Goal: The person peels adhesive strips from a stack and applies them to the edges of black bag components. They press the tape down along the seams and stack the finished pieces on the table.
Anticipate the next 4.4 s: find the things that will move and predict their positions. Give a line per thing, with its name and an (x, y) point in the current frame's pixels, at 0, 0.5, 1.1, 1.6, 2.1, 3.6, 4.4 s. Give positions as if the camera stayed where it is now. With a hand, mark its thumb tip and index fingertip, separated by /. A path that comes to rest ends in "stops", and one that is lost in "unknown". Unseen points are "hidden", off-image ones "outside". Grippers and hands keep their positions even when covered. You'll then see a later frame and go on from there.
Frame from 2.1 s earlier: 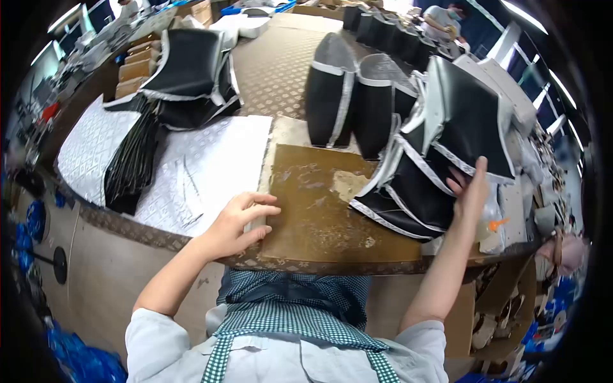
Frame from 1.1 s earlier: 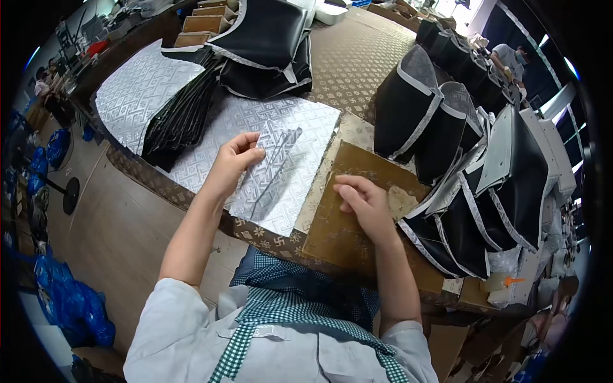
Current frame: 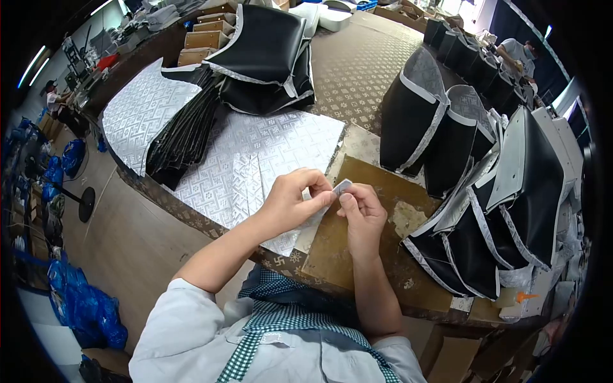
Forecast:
black bag body with white trim: (262, 44) (262, 44) (275, 43) (348, 94) (382, 194) (387, 200) (375, 181)
silver patterned adhesive strip: (339, 189) (332, 192) (330, 189) (378, 195) (396, 262) (399, 230) (382, 212)
left hand: (330, 196)/(325, 192) (288, 101)/(281, 102) (236, 32)/(233, 31) (364, 76)/(365, 64) (433, 197)/(416, 186) (410, 220)/(404, 201) (394, 172)/(381, 161)
right hand: (343, 194)/(345, 185) (332, 200)/(334, 202) (331, 198)/(333, 200) (373, 207)/(376, 210) (391, 272)/(394, 275) (387, 255)/(386, 256) (378, 237)/(384, 243)

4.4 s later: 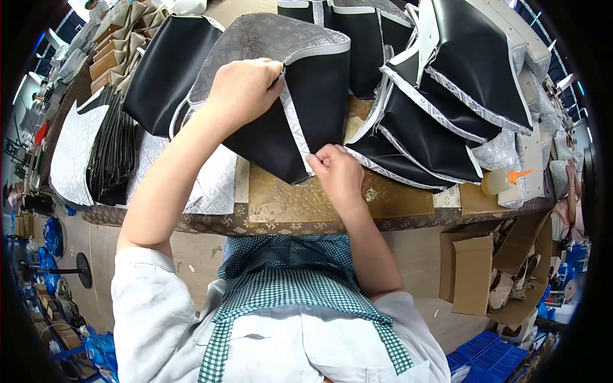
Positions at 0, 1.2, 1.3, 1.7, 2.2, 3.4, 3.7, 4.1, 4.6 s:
black bag body with white trim: (285, 105) (274, 113) (275, 111) (207, 109) (283, 73) (276, 78) stops
silver patterned adhesive strip: (296, 128) (291, 132) (289, 125) (160, 137) hidden hidden hidden hidden hidden
left hand: (283, 83)/(265, 79) (272, 94)/(262, 91) (267, 86)/(261, 85) (157, 44)/(184, 8) outside (163, 143)/(161, 140) (162, 143)/(161, 143) (159, 146)/(158, 146) (158, 147)/(156, 146)
right hand: (310, 158)/(321, 162) (306, 209)/(310, 174) (311, 207)/(316, 175) (321, 202)/(327, 176) (351, 192)/(362, 166) (188, 197)/(173, 176) (184, 195)/(173, 175) (175, 160)/(170, 147) (176, 157)/(170, 143)

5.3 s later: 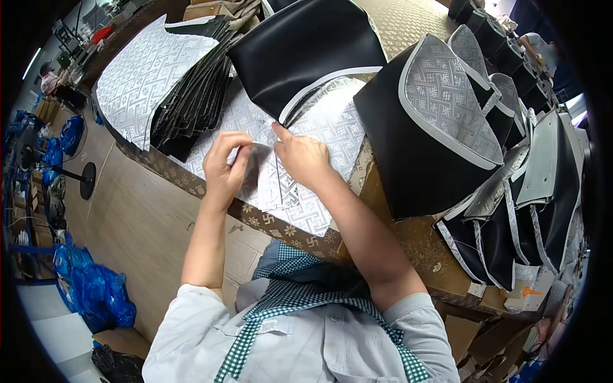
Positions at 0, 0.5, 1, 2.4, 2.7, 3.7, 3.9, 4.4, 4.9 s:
black bag body with white trim: (423, 130) (423, 130) (423, 130) (448, 164) (443, 157) (441, 160) (437, 159) (417, 142) (397, 135)
silver patterned adhesive strip: (249, 172) (258, 233) (347, 259) (470, 243) (471, 233) (452, 194) (447, 184) (434, 174) (406, 155)
left hand: (247, 145)/(247, 141) (224, 173)/(228, 163) (338, 209)/(338, 176) (507, 181)/(494, 151) (505, 176)/(481, 159) (480, 182)/(468, 157) (471, 168)/(463, 146) (453, 144)/(444, 128) (399, 121)/(384, 112)
right hand: (280, 146)/(278, 126) (287, 167)/(289, 160) (349, 237)/(356, 233) (488, 213)/(483, 216) (486, 201)/(479, 204) (435, 226)/(432, 227) (430, 218)/(427, 219) (422, 207)/(424, 210) (397, 209)/(410, 191)

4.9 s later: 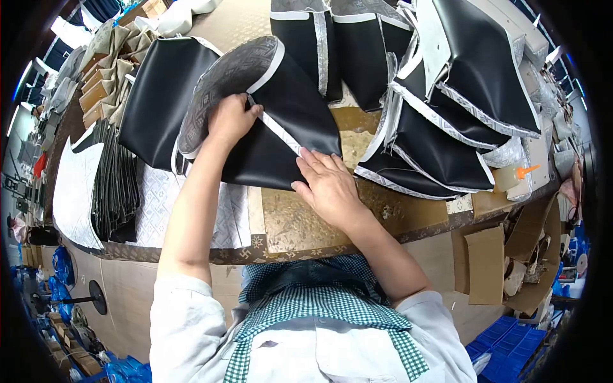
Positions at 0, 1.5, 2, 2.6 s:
black bag body with white trim: (266, 120) (281, 164) hidden (481, 16)
silver patterned adhesive strip: (280, 132) (358, 228) hidden hidden
left hand: (259, 108)/(244, 109) (362, 220)/(330, 202) unknown
right hand: (296, 185)/(303, 160) (319, 260)/(360, 163) unknown

